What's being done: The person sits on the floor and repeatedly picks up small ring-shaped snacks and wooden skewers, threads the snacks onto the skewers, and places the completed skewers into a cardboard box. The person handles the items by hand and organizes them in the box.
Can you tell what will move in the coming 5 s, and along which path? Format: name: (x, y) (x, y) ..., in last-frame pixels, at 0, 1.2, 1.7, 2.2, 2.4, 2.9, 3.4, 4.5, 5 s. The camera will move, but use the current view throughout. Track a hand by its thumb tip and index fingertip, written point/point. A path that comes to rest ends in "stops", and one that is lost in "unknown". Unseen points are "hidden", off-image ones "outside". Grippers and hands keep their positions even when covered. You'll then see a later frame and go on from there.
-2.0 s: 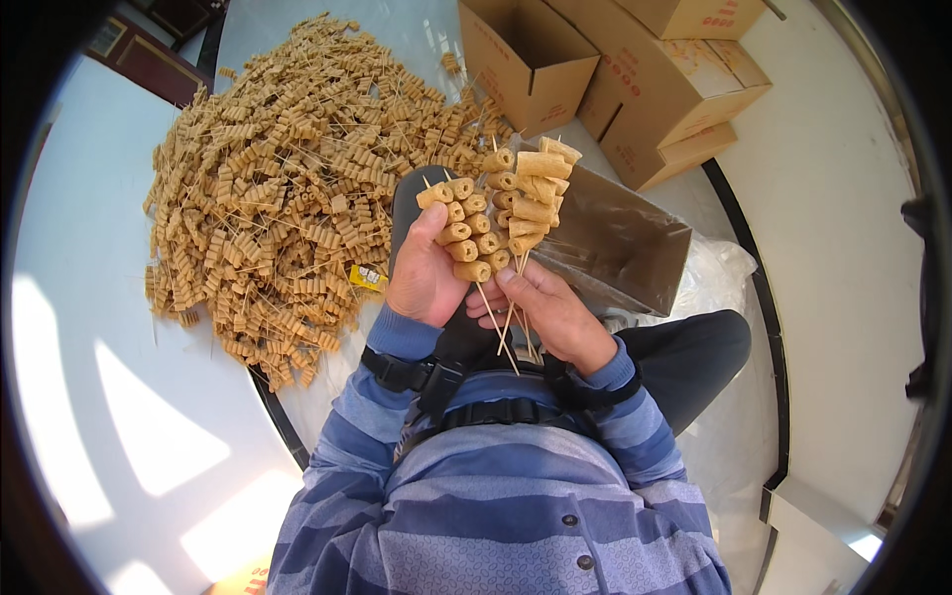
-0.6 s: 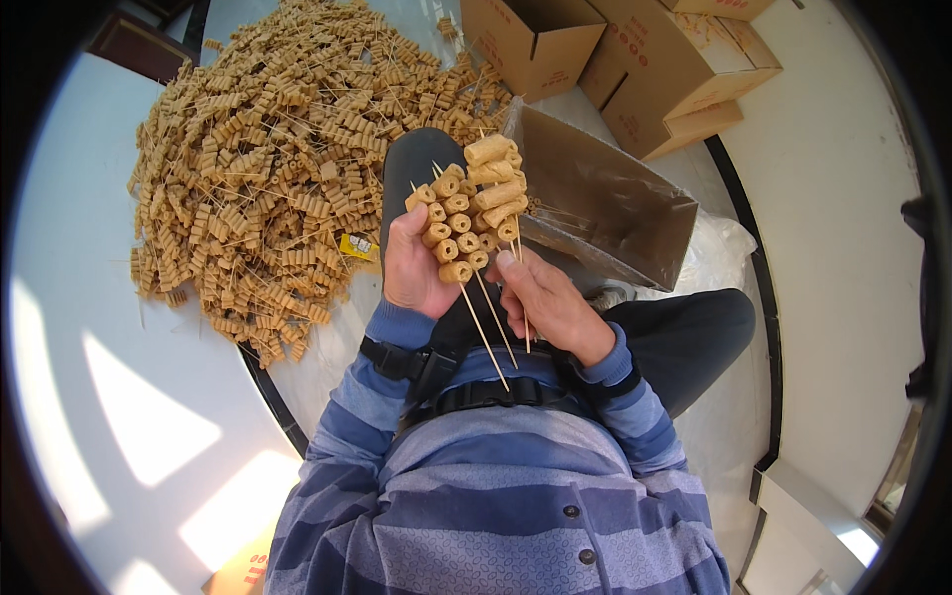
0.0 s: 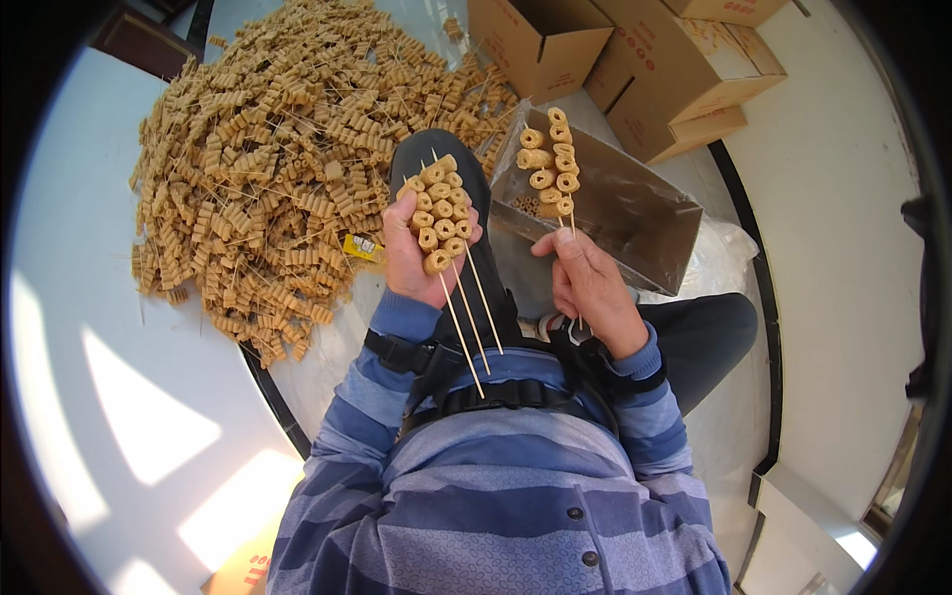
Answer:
bunch of snack skewers: (442, 214) (462, 219) (463, 221) (469, 217) (464, 218) (460, 223) (458, 196) (490, 164) (537, 146)
left hand: (405, 190)/(450, 178) (402, 190)/(472, 174) (413, 197)/(489, 182) (403, 196)/(470, 178) (398, 195)/(466, 176) (401, 196)/(481, 178) (422, 174)/(461, 157) (461, 158)/(506, 134) (523, 124)/(549, 118)
right hand: (562, 233)/(539, 257) (503, 268)/(491, 299) (495, 282)/(488, 294) (523, 270)/(521, 289) (528, 277)/(535, 293) (507, 284)/(499, 294) (458, 300)/(512, 188) (486, 220)/(521, 150) (534, 170)/(552, 142)

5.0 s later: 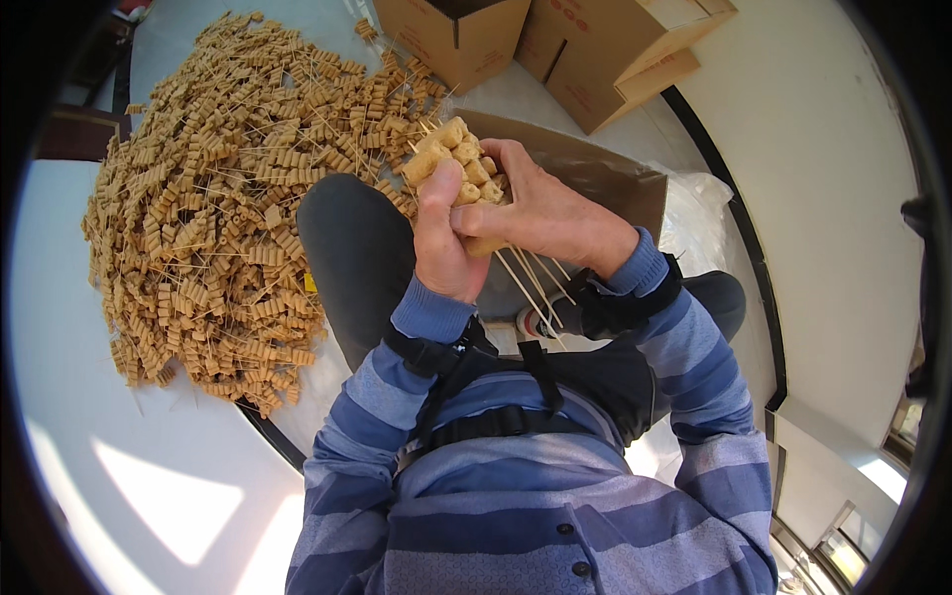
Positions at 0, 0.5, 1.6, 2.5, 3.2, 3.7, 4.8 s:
bunch of snack skewers: (458, 176) (559, 184) (499, 196) (478, 202) (466, 210) stops
plastic-lined cardboard box: (573, 186) (542, 187) (519, 233) stops
left hand: (434, 158)/(467, 135) (493, 202)/(484, 189) (474, 237)/(465, 229) (472, 251)/(474, 246) (475, 246)/(477, 233) stops
right hand: (457, 214)/(480, 157) (559, 191)/(567, 178) (501, 195)/(487, 194) (496, 219)/(491, 183) (485, 215)/(477, 189) (485, 214)/(479, 192) (480, 206)/(471, 194)

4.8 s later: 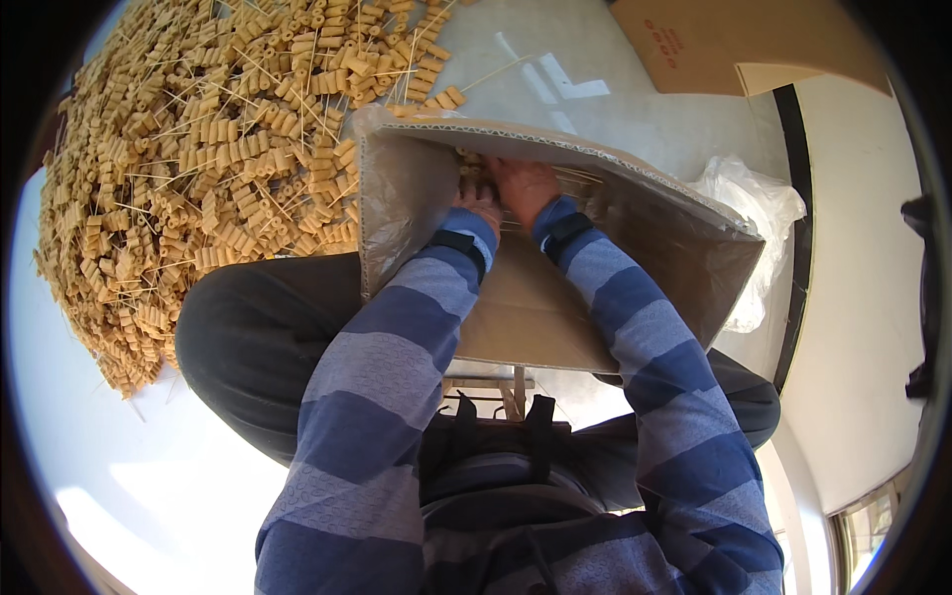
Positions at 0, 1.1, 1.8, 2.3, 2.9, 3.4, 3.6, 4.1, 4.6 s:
bunch of snack skewers: (474, 171) (499, 177) (505, 168) (511, 169) (508, 171) (502, 160) (493, 165) stops
left hand: (490, 227)/(493, 196) (482, 219)/(485, 169) (475, 183)/(484, 147) (475, 190)/(502, 144) (475, 180)/(500, 147) (502, 205)/(487, 206) (370, 208)/(322, 196) (398, 161)/(391, 139) unknown
right hand: (495, 171)/(483, 150) (513, 178)/(506, 153) (527, 179)/(513, 147) (534, 182)/(526, 150) (524, 179)/(517, 162) (541, 184)/(543, 173) (536, 191)/(539, 185) (527, 188)/(524, 182) (520, 175)/(520, 167)

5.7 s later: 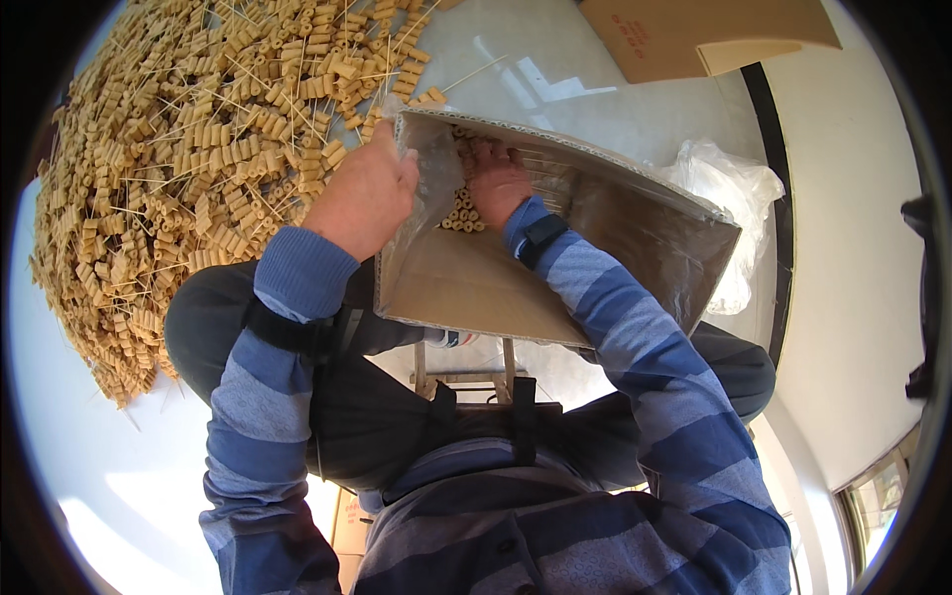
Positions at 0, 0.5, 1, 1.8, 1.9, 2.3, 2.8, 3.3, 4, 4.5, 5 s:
plastic-lined cardboard box: (544, 226) (545, 228) (547, 226) (548, 213) (551, 204) (523, 234) (554, 210) (560, 206) (557, 198) (558, 211) (570, 182)
left hand: (414, 154)/(390, 134) (411, 149)/(388, 123) (412, 146)/(396, 123) (404, 131)/(396, 127) (371, 107)/(383, 112) (411, 153)/(414, 159) (411, 159)/(418, 161) (388, 160)/(398, 158) (384, 179)/(392, 177) (382, 202)/(384, 196) (430, 228)/(437, 211)
right hand: (476, 173)/(475, 141) (487, 209)/(487, 189) (587, 227)/(598, 217) (567, 225)/(579, 218) (549, 221)/(561, 216) (435, 297)/(455, 255) (471, 301)/(463, 273) (468, 300)/(455, 275) (463, 295)/(456, 271) (484, 318)/(483, 281) (515, 282)/(518, 259)

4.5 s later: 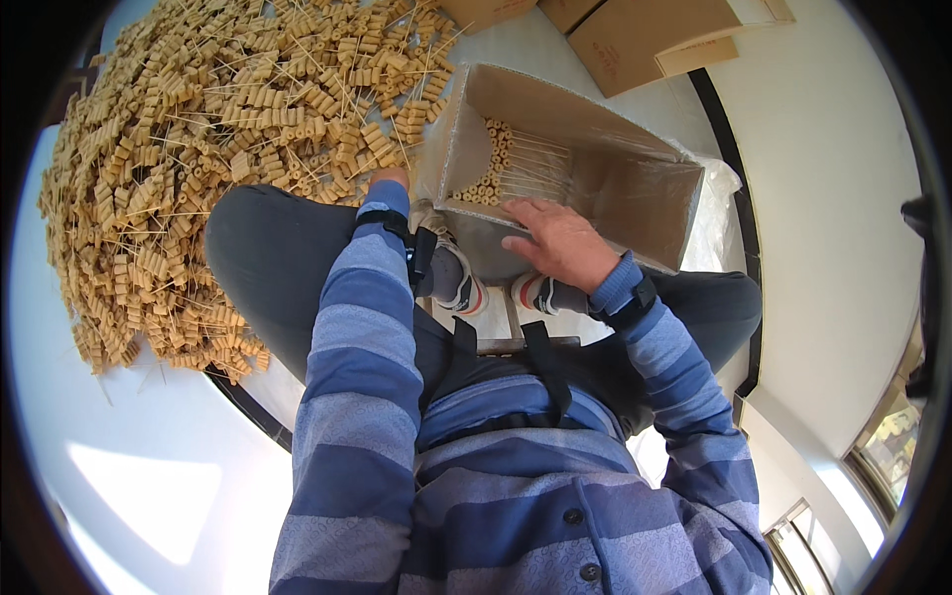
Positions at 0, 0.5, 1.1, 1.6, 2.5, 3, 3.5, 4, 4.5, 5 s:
plastic-lined cardboard box: (562, 168) (567, 157) (570, 151) (570, 152) stops
bunch of snack skewers: hidden hidden hidden hidden hidden hidden hidden (133, 233) (135, 223) (132, 163)
left hand: (398, 189)/(399, 187) (450, 198)/(454, 189) (444, 194)/(449, 191) (450, 196)/(455, 196) (251, 293)/(259, 282) (136, 232)/(134, 253) (132, 222)/(142, 229) (129, 228)/(136, 230) (134, 224)/(140, 217) (136, 154)/(139, 157)
right hand: (513, 238)/(511, 209) (535, 215)/(535, 200) (537, 215)/(537, 197) (539, 218)/(538, 199) (556, 223)/(552, 195) (542, 228)/(530, 209) (535, 225)/(519, 213) (524, 214)/(510, 206) stops

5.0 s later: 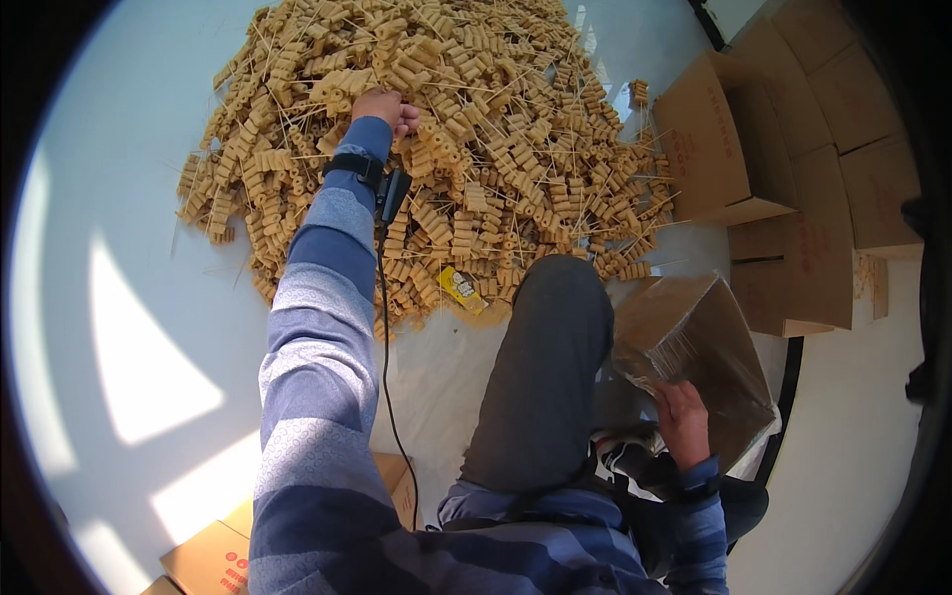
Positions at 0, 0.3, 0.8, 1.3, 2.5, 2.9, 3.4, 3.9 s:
bunch of snack skewers: (379, 92) (425, 35) (392, 29) (636, 243) (706, 361) (708, 380) (749, 350) (721, 354)
left hand: (394, 91)/(386, 94) (422, 41)/(408, 38) (393, 19)/(408, 40) (586, 165)/(638, 197) (675, 434)/(656, 456) (680, 449)/(659, 472) (492, 222)/(525, 252) (414, 153)/(426, 158)
right hand: (665, 397)/(661, 389) (665, 411)/(663, 403) (666, 413)/(665, 405) (660, 407)/(635, 359) (693, 408)/(665, 394) (692, 421)/(659, 400) (719, 386)/(704, 386) (692, 387)/(678, 388)

